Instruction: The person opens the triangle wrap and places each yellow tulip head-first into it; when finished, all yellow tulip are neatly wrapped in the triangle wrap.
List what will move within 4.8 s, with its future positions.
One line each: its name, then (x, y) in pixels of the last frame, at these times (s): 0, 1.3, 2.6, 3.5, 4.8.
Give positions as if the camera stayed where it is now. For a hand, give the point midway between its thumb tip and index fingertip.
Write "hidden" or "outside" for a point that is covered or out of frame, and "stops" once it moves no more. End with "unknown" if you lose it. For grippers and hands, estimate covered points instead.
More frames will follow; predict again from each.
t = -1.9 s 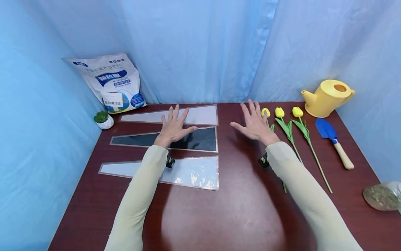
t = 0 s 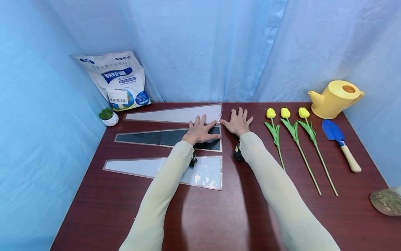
right hand: (230, 115) (224, 108) (220, 104) (218, 106) (224, 113)

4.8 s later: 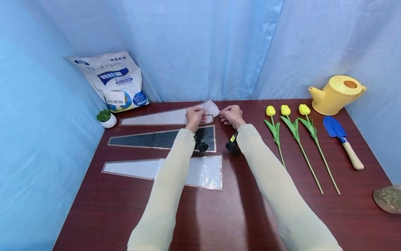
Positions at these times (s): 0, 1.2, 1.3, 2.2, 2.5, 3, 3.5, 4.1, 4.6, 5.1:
yellow tulip with green stem: (316, 139) (316, 139) (316, 139) (316, 139) (316, 139) (316, 139) (316, 139) (317, 140) (321, 136) (325, 135)
right hand: (222, 112) (236, 104) (240, 103) (278, 115) (299, 122) (321, 134) (322, 147) (323, 151) (323, 147) (321, 143)

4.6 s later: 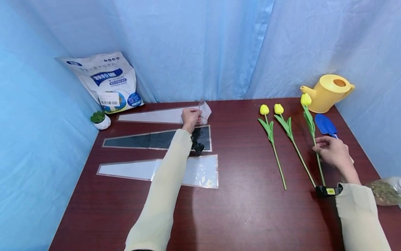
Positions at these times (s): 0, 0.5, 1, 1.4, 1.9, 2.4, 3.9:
yellow tulip with green stem: (313, 133) (315, 131) (312, 135) (309, 136) (306, 133) (297, 122) (262, 99)
right hand: (315, 144) (313, 140) (308, 143) (301, 143) (296, 137) (287, 125) (253, 101)

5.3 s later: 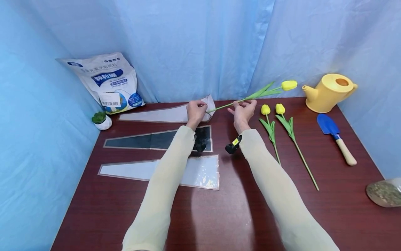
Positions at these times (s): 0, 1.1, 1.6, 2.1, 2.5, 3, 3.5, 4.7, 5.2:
white triangular flower sleeve: (169, 114) (170, 116) (171, 116) (170, 118) (170, 119) (172, 120) (172, 119) (176, 117) (177, 118)
yellow tulip with green stem: (249, 98) (236, 99) (234, 100) (229, 101) (224, 104) (219, 105) (215, 106) (207, 109) (207, 109)
left hand: (210, 105) (211, 105) (213, 104) (213, 104) (213, 104) (215, 103) (215, 103) (221, 101) (214, 101)
right hand: (242, 100) (236, 98) (238, 98) (239, 97) (237, 98) (235, 99) (234, 100) (229, 102) (230, 104)

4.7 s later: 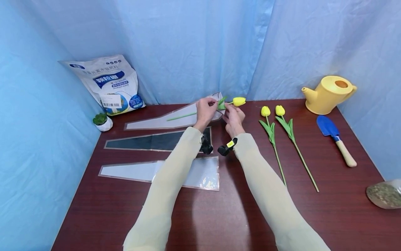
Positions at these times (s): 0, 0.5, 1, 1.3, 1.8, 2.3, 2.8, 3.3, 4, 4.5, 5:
yellow tulip with green stem: (207, 110) (208, 111) (209, 111) (209, 111) (208, 112) (205, 112) (199, 114) (196, 115) (193, 115) (190, 116) (186, 116)
left hand: (221, 103) (214, 102) (209, 112) stops
right hand: (229, 104) (230, 105) (231, 106) (231, 105) (241, 101) (240, 100) (234, 104) (232, 107) (229, 108) (229, 106) (223, 107)

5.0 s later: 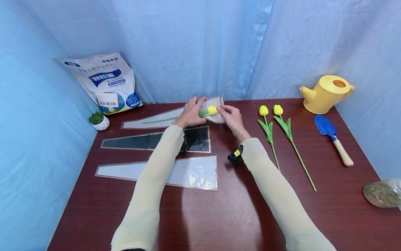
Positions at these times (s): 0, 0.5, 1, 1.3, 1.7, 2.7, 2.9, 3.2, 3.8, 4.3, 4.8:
yellow tulip with green stem: (184, 116) (182, 116) (179, 117) (177, 117) stops
left hand: (209, 109) (206, 109) (202, 110) (200, 111) (199, 113) (191, 105) (188, 105) (188, 114) (199, 140) (205, 154) (205, 154)
right hand: (222, 107) (224, 109) (222, 109) (221, 111) (220, 113) (230, 105) (234, 104) (236, 112) (221, 135) (213, 141) (212, 139)

